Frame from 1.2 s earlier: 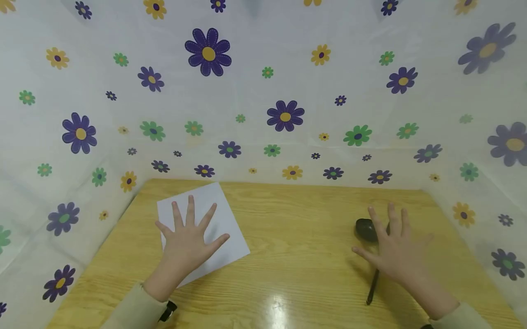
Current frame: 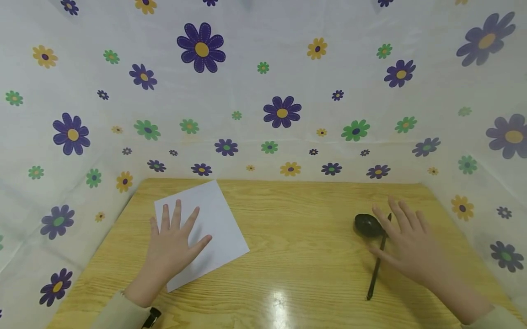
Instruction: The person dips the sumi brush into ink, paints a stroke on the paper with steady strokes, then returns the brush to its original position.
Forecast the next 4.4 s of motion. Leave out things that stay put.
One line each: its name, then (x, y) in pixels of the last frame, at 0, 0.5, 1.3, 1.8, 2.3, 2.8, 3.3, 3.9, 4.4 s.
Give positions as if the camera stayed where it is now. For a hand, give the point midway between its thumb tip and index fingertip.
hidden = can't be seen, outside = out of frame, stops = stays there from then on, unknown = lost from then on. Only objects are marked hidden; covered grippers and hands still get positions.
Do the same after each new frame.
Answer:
white sheet of paper: (201, 233) (201, 233) (201, 233) (201, 233) (201, 233) (214, 232) (227, 231) (241, 231) (255, 230)
dark sumi brush: (380, 256) (380, 256) (380, 256) (380, 256) (380, 256) (380, 256) (378, 256) (379, 251) (385, 243)
left hand: (208, 221) (204, 224) (199, 233) (198, 239) (199, 245) (209, 245) (220, 244) (233, 244) (246, 243)
right hand: (368, 225) (371, 241) (372, 252) (371, 257) (373, 261) (375, 261) (374, 260) (378, 258) (385, 248)

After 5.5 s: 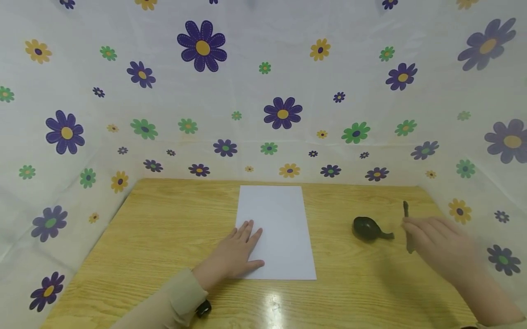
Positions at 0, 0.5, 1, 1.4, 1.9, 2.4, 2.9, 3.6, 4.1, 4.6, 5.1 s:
dark sumi brush: (408, 227) (420, 223) (415, 221) (410, 221) (413, 220) (425, 224) (432, 224) (428, 224) (435, 229) (445, 220) (401, 201)
right hand: (410, 223) (412, 214) (409, 214) (402, 219) (407, 218) (419, 219) (429, 220) (425, 221) (433, 225) (437, 215) (396, 198)

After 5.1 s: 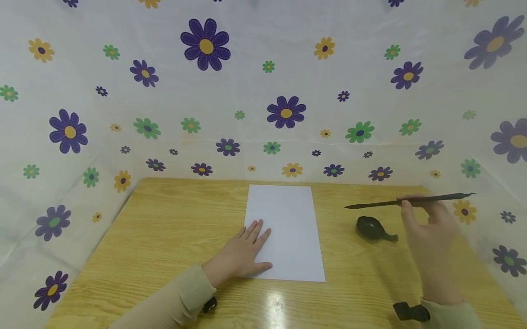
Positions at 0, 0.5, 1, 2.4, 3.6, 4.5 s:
dark sumi brush: (406, 201) (367, 196) (336, 199) (304, 202) (317, 201) (339, 203)
right hand: (401, 198) (366, 193) (336, 196) (306, 198) (318, 197) (337, 201)

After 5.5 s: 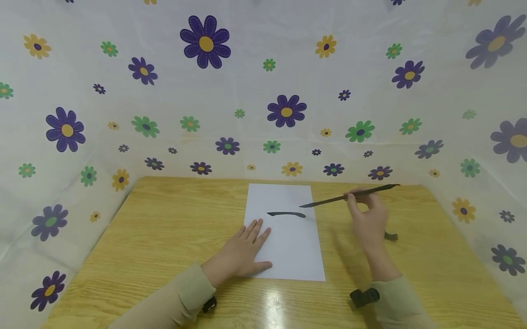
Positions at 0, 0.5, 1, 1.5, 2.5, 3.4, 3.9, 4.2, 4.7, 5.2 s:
dark sumi brush: (348, 196) (362, 193) (378, 193) (405, 193) (441, 209) (426, 226) (399, 242) (392, 254) (385, 258) (385, 261)
right hand: (349, 193) (362, 190) (376, 189) (400, 190) (434, 203) (422, 220) (401, 246) (393, 255) (383, 261) (380, 263)

